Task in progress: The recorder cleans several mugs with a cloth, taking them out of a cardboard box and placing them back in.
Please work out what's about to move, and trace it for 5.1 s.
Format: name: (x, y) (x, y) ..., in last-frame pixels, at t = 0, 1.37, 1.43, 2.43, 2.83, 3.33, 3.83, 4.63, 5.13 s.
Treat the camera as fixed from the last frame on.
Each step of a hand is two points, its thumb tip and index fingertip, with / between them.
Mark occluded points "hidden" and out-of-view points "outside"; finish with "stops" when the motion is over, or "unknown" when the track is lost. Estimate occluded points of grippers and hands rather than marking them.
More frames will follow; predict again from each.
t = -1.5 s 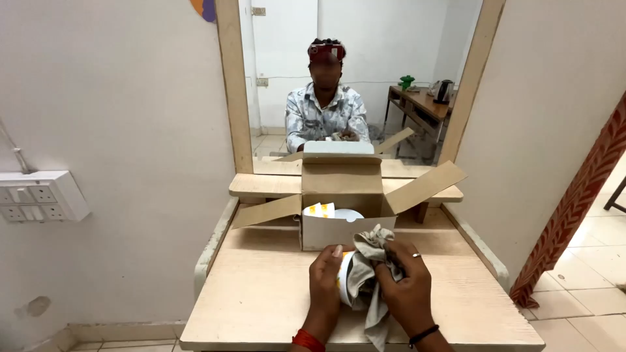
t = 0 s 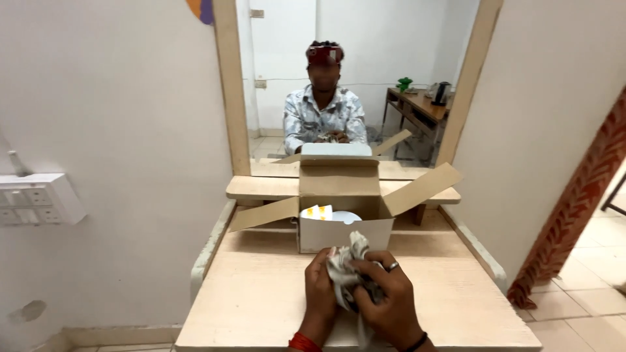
white cup with yellow flowers: hidden (337, 265) (337, 270) (332, 266) (337, 275) (325, 257) (343, 276) (363, 286) (327, 261)
grey cleaning cloth: (350, 274) (356, 253) (356, 252) (349, 270) (364, 256) (337, 271) (370, 276) (390, 259) (355, 274)
left hand: (331, 256)/(346, 253) (327, 253)/(340, 250) (328, 255)/(341, 253) (321, 252)/(332, 255) (322, 249)/(340, 251) (319, 250)/(335, 250) (326, 248)/(343, 250) (357, 261)/(366, 261) (303, 247)/(323, 243)

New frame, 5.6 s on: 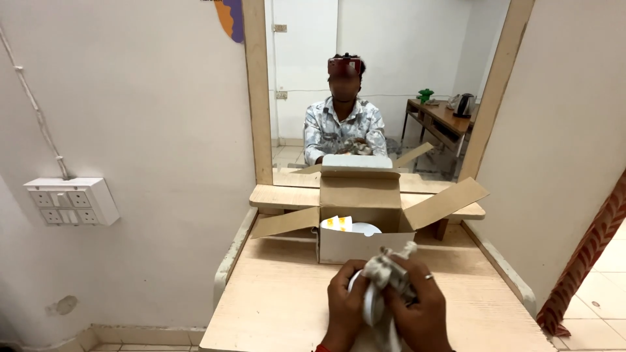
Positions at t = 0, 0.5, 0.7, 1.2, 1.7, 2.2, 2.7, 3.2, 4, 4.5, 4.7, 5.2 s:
white cup with yellow flowers: (367, 299) (349, 281) (349, 279) (352, 281) (355, 283) (353, 282) (352, 281) (361, 282) (347, 280) (347, 278) (371, 300) (373, 306)
grey cleaning cloth: (386, 284) (383, 305) (378, 314) (379, 294) (387, 302) (388, 294) (387, 310) (376, 319) (379, 295) (382, 284) (398, 276) (391, 273)
left hand: (364, 271)/(371, 272) (324, 262)/(343, 259) (322, 262)/(341, 258) (362, 270)/(373, 272) (333, 262)/(349, 261) (363, 272)/(372, 274) (327, 262)/(346, 260) (355, 265)/(362, 266) (322, 263)/(341, 259) (325, 262)/(342, 258) (357, 267)/(371, 270) (365, 269)/(376, 274)
right hand: (384, 288)/(392, 257) (373, 295)/(382, 294) (366, 308)/(374, 309) (384, 286)/(391, 271) (382, 284)/(388, 281) (389, 280)/(394, 269) (379, 292)/(385, 293) (372, 308)/(372, 303) (378, 288)/(387, 266) (398, 304)/(382, 263) (397, 296)/(392, 262) (383, 283)/(394, 256)

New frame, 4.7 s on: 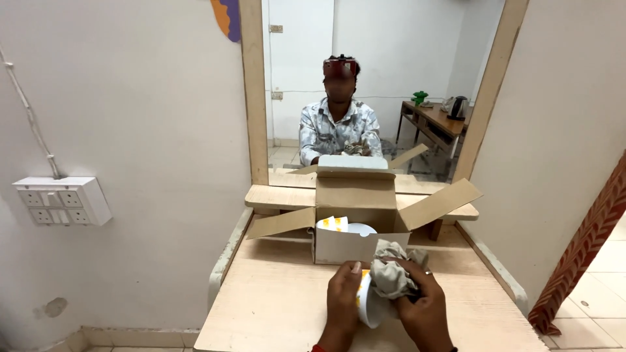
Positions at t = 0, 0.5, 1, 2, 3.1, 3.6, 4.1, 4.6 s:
white cup with yellow flowers: (367, 298) (369, 304) (342, 277) (340, 274) (356, 285) (357, 281) (362, 293) (362, 293)
grey cleaning cloth: (393, 274) (386, 271) (374, 305) (367, 299) (383, 287) stops
left hand: (353, 265)/(367, 268) (361, 268)/(371, 272) (313, 263)/(333, 257) (311, 262)/(331, 253) (338, 261)/(357, 261) (365, 268)/(371, 267) (357, 264)/(367, 264) (357, 265)/(368, 265)
right hand: (393, 294)/(387, 260) (379, 282)/(390, 254) (364, 297)/(371, 299) (369, 305)/(372, 272) (392, 282)/(400, 277) (385, 289)/(389, 266) stops

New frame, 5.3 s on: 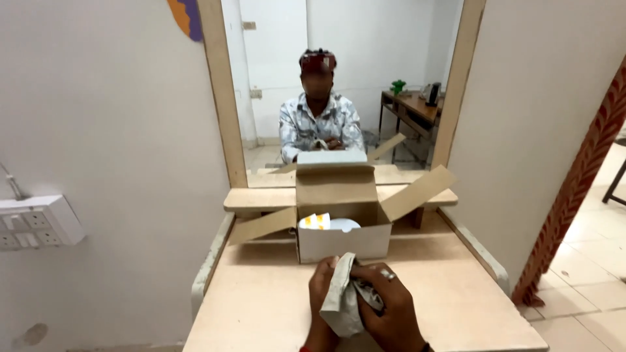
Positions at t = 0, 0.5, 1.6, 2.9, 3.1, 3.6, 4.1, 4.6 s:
white cup with yellow flowers: (342, 286) (341, 285) (330, 272) (349, 276) (346, 280) (345, 283) (338, 279) (346, 292)
grey cleaning cloth: (346, 296) (365, 283) (346, 299) (354, 301) (359, 297) (375, 277) (369, 272) (358, 296)
left hand: (338, 264)/(348, 262) (325, 260)/(342, 257) (314, 258)/(331, 256) (347, 259)/(356, 265) (356, 268)/(363, 269) (318, 259)/(341, 257) (315, 257)/(334, 254) (334, 263)/(354, 263)
right hand: (360, 296)/(356, 271) (373, 276)/(371, 267) (340, 309)/(340, 271) (358, 292)/(356, 278) (363, 285)/(364, 273) (374, 264)/(375, 260) (373, 279)/(377, 257) (354, 305)/(347, 284)

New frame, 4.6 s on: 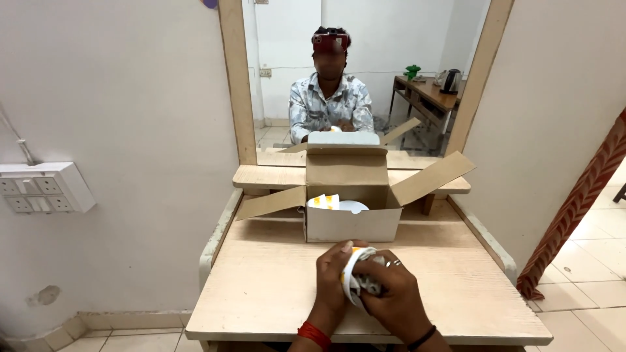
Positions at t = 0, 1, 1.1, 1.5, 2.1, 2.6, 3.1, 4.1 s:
white cup with yellow flowers: (354, 275) (345, 261) (343, 259) (353, 270) (353, 269) (360, 262) (365, 265) (377, 272)
grey cleaning cloth: (367, 280) (423, 238) (411, 238) (367, 274) (373, 276) (403, 251) (372, 263) (409, 268)
left hand: (344, 245)/(364, 247) (314, 238)/(342, 229) (312, 238)/(342, 229) (347, 243)/(361, 243) (354, 245)/(357, 245) (353, 240)/(358, 244) (359, 248)/(370, 258) (390, 268)/(374, 249)
right hand: (361, 288)/(356, 267) (448, 240)/(430, 223) (436, 246)/(417, 235) (361, 284)/(362, 253) (353, 297)/(355, 258) (396, 264)/(397, 251) (366, 280)/(370, 249) (398, 263)/(397, 263)

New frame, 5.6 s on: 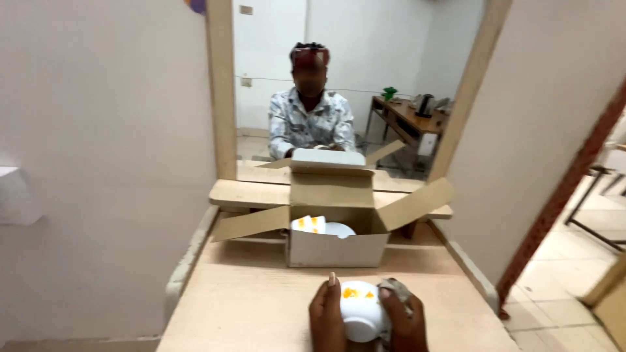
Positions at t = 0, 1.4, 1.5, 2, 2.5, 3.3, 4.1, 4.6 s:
white cup with yellow flowers: (360, 310) (355, 301) (360, 296) (354, 299) (338, 298) (351, 312) (339, 308) (345, 314)
grey cleaning cloth: (395, 298) (393, 303) (396, 303) (393, 284) (354, 279) (367, 299) (359, 314) (363, 311)
left hand: (333, 277)/(348, 289) (331, 281)/(341, 276) (345, 279)/(341, 272) (340, 279)/(351, 275) (323, 275)/(342, 274) (345, 284)/(356, 284) (330, 278)/(345, 285) (342, 283)/(349, 292)
right hand: (383, 295)/(381, 290) (381, 293)/(377, 298) (382, 292)/(378, 297) (406, 280)/(410, 267) (363, 309)/(359, 277) (363, 312)/(359, 286) (361, 327)/(354, 287) (355, 319)/(351, 309)

